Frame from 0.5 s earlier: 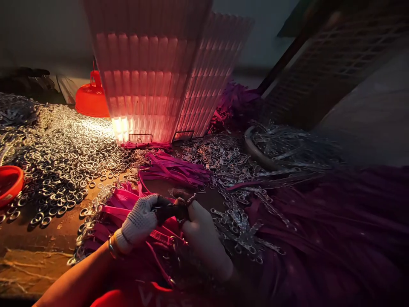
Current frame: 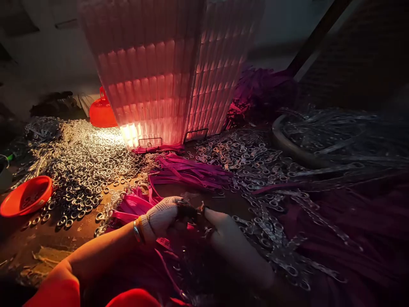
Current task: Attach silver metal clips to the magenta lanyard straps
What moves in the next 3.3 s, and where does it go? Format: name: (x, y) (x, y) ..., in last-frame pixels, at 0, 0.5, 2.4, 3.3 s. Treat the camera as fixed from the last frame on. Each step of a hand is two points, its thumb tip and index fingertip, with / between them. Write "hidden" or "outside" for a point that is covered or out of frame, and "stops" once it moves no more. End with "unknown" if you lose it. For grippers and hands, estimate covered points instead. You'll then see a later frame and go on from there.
silver metal clip: (201, 209) (214, 230) hidden hidden
left hand: (195, 211)/(191, 214) (200, 190)/(200, 188) (142, 190)/(144, 185) (195, 224)/(195, 225)
right hand: (198, 222)/(195, 226) (219, 249)/(212, 244) (202, 246)/(201, 242) (204, 231)/(183, 210)

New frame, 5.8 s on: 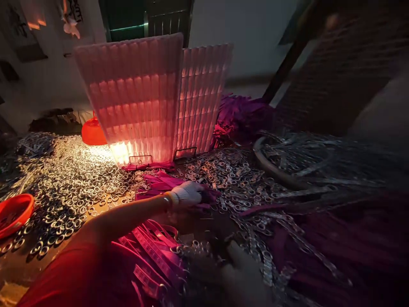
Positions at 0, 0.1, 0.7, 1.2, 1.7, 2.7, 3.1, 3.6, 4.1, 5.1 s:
silver metal clip: hidden hidden hidden hidden hidden (179, 235) (181, 230) (200, 234) (222, 227) (181, 229)
magenta lanyard strap: hidden hidden (141, 212) (163, 213) (149, 231) hidden hidden hidden hidden hidden
magenta lanyard strap: hidden hidden hidden hidden hidden hidden hidden hidden (204, 195) (159, 198)
left hand: (202, 201)/(206, 204) (198, 206)/(201, 212) (177, 246)/(175, 255) (169, 248)/(172, 258) (125, 213)/(129, 206) unknown
right hand: (214, 249)/(203, 241) (213, 249)/(199, 238) (197, 258)/(188, 251) (185, 261)/(183, 256) (224, 271)/(216, 258) (172, 257)/(161, 234) (169, 247)/(161, 224) (199, 258)/(197, 259) (222, 237)/(216, 237) (193, 244)/(182, 235)

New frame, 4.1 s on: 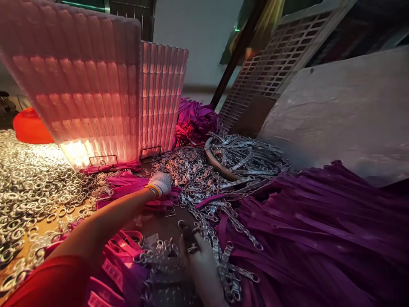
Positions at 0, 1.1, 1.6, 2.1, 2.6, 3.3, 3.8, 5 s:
silver metal clip: (182, 226) (145, 237) hidden hidden hidden hidden hidden hidden
magenta lanyard strap: (167, 194) (121, 207) (121, 212) (106, 252) hidden hidden hidden hidden
left hand: (175, 187)/(171, 185) (135, 244)/(134, 251) (128, 246)/(128, 253) (79, 219)/(89, 208) (134, 241)/(141, 234) (110, 268)/(124, 253) (128, 296)/(129, 297) unknown
right hand: (183, 236)/(177, 237) (156, 251)/(146, 244) (140, 252)/(139, 248) (174, 256)/(177, 248) (214, 252)/(208, 249) (119, 257)/(125, 253) (144, 301)/(130, 285) (153, 280)/(147, 255)

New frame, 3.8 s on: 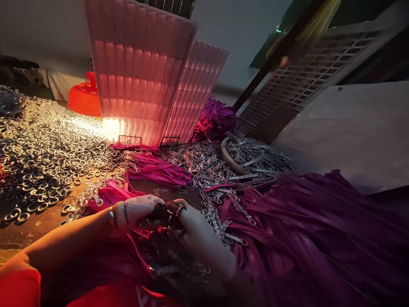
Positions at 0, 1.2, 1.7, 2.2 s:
magenta lanyard strap: hidden hidden (179, 194) (141, 177)
right hand: (174, 224)/(165, 215) (172, 225)/(168, 210) (203, 198)/(196, 194) (204, 225)/(197, 216)

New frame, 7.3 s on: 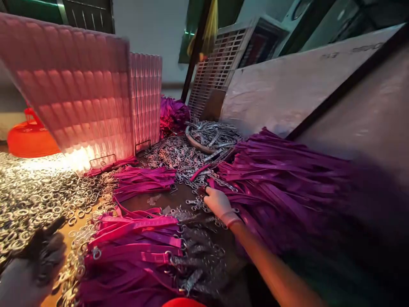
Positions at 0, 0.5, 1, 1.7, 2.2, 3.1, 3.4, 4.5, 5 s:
magenta lanyard strap: hidden hidden hidden hidden hidden hidden hidden (126, 206) (141, 218)
right hand: (205, 198)/(200, 195) (199, 192)/(193, 194) (176, 211)/(162, 206) (173, 212)/(163, 207) (176, 203)/(170, 198) (175, 231)/(167, 230) (183, 233)/(181, 236) unknown

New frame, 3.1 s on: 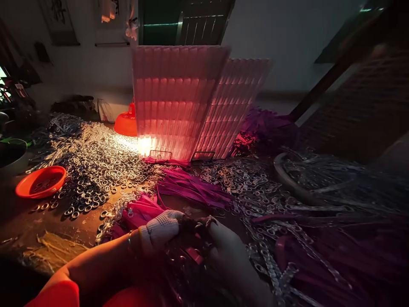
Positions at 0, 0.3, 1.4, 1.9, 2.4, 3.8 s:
magenta lanyard strap: hidden hidden (164, 189) (172, 206) (181, 225) hidden
left hand: (197, 230)/(198, 233) (197, 230)/(199, 232) (191, 213)/(189, 215) unknown
right hand: (200, 235)/(192, 230) (208, 244)/(205, 246) unknown

